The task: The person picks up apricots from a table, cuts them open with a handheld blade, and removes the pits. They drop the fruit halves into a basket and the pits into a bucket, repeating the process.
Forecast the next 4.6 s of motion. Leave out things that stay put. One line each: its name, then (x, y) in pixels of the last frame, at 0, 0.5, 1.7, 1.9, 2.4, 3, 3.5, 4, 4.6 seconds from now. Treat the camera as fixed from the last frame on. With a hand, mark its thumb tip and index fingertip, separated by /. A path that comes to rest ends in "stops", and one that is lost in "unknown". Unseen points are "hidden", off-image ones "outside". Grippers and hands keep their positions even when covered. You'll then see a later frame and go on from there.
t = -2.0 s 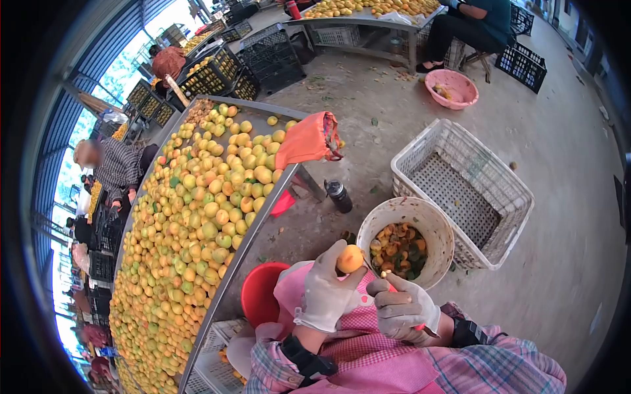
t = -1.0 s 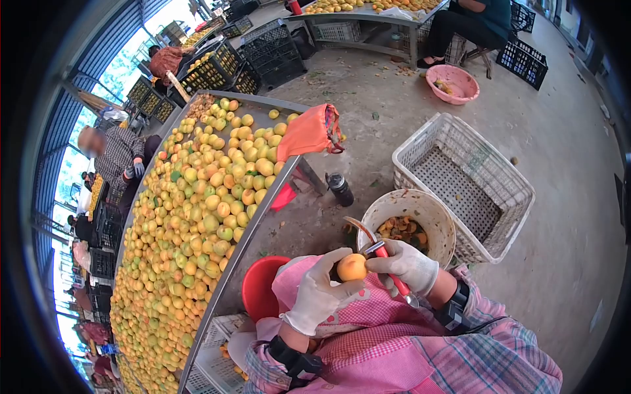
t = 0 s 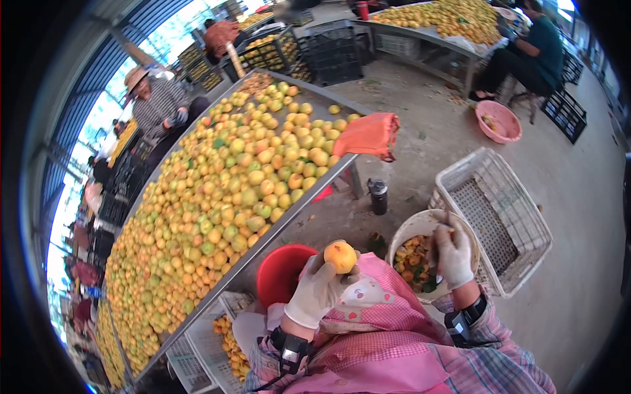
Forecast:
curved knife with red handle: (444, 229) (303, 253) (220, 309) (226, 308) (225, 312) (221, 316) (222, 317) (219, 318) (224, 315)
yellow-orange apricot: (340, 257) (244, 277) (214, 307) (213, 308) (207, 312) (203, 315) stops
left hand: (329, 263)/(341, 245) (230, 281)/(249, 266) (215, 315)/(219, 298) (212, 318)/(215, 298) (204, 323)/(211, 300) (198, 324)/(205, 304) (200, 325)/(204, 308) (209, 324)/(206, 305) (220, 322)/(195, 307)
right hand: (438, 227)/(434, 216) (296, 259)/(295, 257) (223, 317)/(210, 290) (228, 315)/(214, 287) (224, 321)/(211, 288) (219, 324)/(206, 290) (219, 323)/(205, 293) stops

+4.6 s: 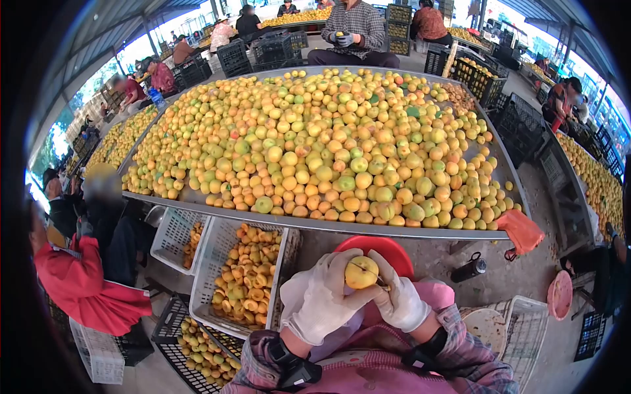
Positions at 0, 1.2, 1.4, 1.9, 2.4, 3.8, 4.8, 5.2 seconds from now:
curved knife with red handle: (383, 286) (373, 281) (371, 285) (377, 304) (376, 284) (381, 298) (370, 289) (351, 293)
yellow-orange apricot: (361, 272) (361, 276) (360, 281) (363, 299) (365, 279) (366, 294) (356, 285) (309, 285)
left hand: (376, 291)/(359, 254) (377, 295)/(364, 271) (377, 294)/(364, 272) (375, 309)/(367, 285) (377, 294)/(363, 270) (368, 308)/(364, 293) (353, 292)/(359, 285) (307, 289)/(311, 283)
right hand: (368, 293)/(375, 252) (358, 305)/(357, 263) (359, 307)/(354, 266) (365, 319)/(353, 288) (368, 303)/(361, 265) (366, 310)/(358, 281) (359, 295)/(353, 271) (343, 301)/(331, 281)

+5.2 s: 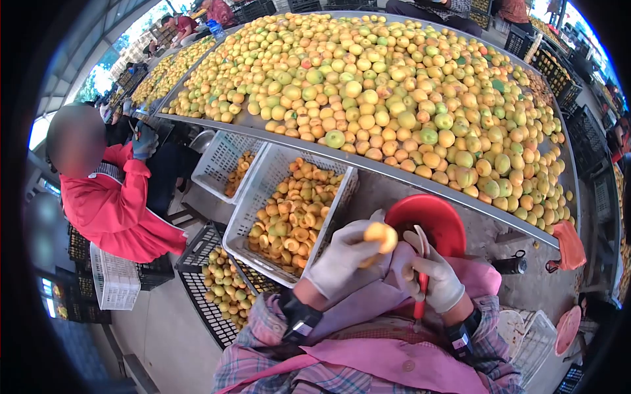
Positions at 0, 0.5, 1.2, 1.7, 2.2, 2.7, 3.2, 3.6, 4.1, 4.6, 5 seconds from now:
curved knife with red handle: (425, 258) (430, 278) (536, 246) (530, 252) (498, 264) (525, 240) (499, 272) (515, 274) (522, 265) (526, 252) (542, 212)
yellow-orange apricot: (380, 238) (283, 256) (455, 251) (466, 262) (445, 245) (426, 229) hidden hidden hidden hidden (426, 235)
left hand: (378, 243)/(381, 236) (278, 239)/(287, 244) (469, 260)/(462, 232) (464, 275)/(461, 237) (465, 246)/(470, 245) (431, 209)/(438, 224) (422, 315)/(421, 309) (407, 319)/(406, 312) (415, 313)/(415, 311) (416, 311)/(414, 310) (436, 225)/(437, 231)
right hand: (416, 266)/(404, 239) (435, 277)/(412, 283) (523, 223)/(512, 251) (507, 230)/(502, 257) (473, 253)/(482, 264) (513, 229)/(503, 254) (484, 272)/(477, 283) (504, 272)/(495, 283) (512, 262)/(502, 271) (518, 249)/(508, 258) (532, 207)/(525, 206)

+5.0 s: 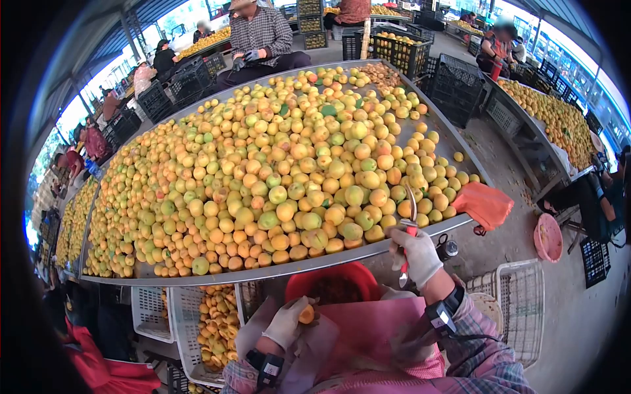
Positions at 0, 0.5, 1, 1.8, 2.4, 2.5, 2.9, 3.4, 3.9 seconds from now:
curved knife with red handle: (411, 227) (379, 174) (376, 169) (276, 316) (277, 334) (280, 334) (287, 334) (284, 322) (292, 322)
yellow-orange apricot: (306, 314) (235, 303) hidden hidden hidden hidden hidden hidden hidden
yellow-orange apricot: hidden hidden hidden (252, 322) (258, 340) (261, 342) (263, 343) (263, 334) (275, 329)
left hand: (308, 303)/(316, 303) (232, 295)/(236, 290) (207, 324)/(208, 322) (256, 336)/(258, 311) (259, 364)/(265, 315) (261, 365)/(267, 317) (275, 365)/(271, 323) (274, 345)/(266, 314) (285, 339)/(275, 314)
right hand: (395, 232)/(388, 233) (374, 183)/(380, 171) (366, 178)/(370, 172) (263, 325)/(262, 302) (276, 341)/(265, 321) (279, 341)/(267, 320) (280, 343)/(275, 312) (278, 330)/(270, 306) (298, 315)/(288, 331)

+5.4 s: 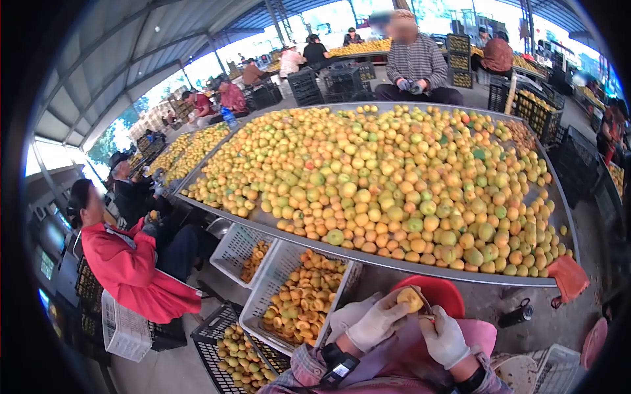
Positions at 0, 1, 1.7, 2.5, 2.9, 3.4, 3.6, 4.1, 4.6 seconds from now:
curved knife with red handle: (429, 313) (429, 310) (434, 314) (441, 322) (437, 323) (438, 322) (437, 325) (442, 321) (442, 317)
yellow-orange apricot: (410, 299) (418, 299) (425, 296) (425, 300) (422, 302) (422, 305) (424, 309) (432, 302) (429, 302)
left hand: (406, 306)/(416, 294) (412, 298)/(425, 295) (430, 307)/(433, 287) (422, 305)/(438, 291) (411, 304)/(431, 287) (425, 312)/(430, 290) (431, 321)/(431, 295) (438, 318)/(435, 291) (435, 312)/(431, 287)
right hand: (420, 322)/(428, 314) (418, 318)/(425, 301) (424, 318)/(433, 308) (428, 330)/(433, 319) (424, 329)/(432, 312) (426, 329)/(433, 316) (424, 330)/(431, 315) (427, 322)/(437, 311) (427, 322)/(435, 312)

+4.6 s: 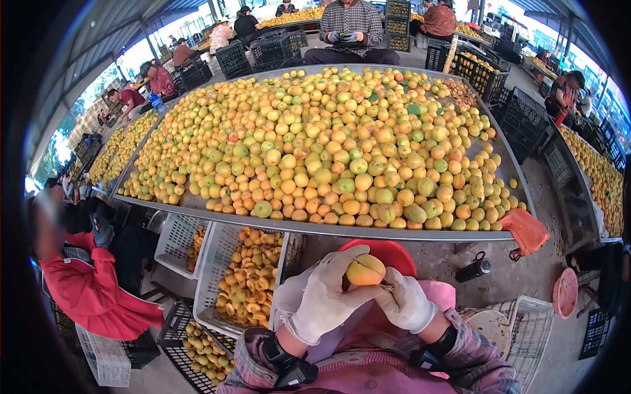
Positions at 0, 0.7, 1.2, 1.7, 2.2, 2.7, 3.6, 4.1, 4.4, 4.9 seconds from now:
curved knife with red handle: (386, 286) (385, 287) (374, 281) (376, 298) (373, 295) (371, 297) (365, 302) (379, 286) (359, 297) (356, 299)
yellow-orange apricot: (365, 271) (365, 273) (355, 268) (363, 289) (360, 285) (360, 286) (356, 296) (357, 284) (345, 289) (262, 276)
left hand: (375, 282)/(365, 253) (376, 286)/(363, 253) (374, 281)/(354, 257) (377, 299)/(364, 281) (373, 296)/(354, 274) (366, 295)/(355, 276) (343, 301)/(345, 295) (335, 303)/(345, 290) (344, 297)/(346, 287) (261, 279)/(263, 275)
right hand: (370, 292)/(377, 280) (368, 294)/(375, 281) (362, 294)/(370, 274) (365, 312)/(353, 270) (356, 309)/(353, 270) (353, 308)/(353, 272) (357, 307)/(351, 282) (364, 295)/(363, 264) (347, 312)/(341, 271) (342, 311)/(336, 281)

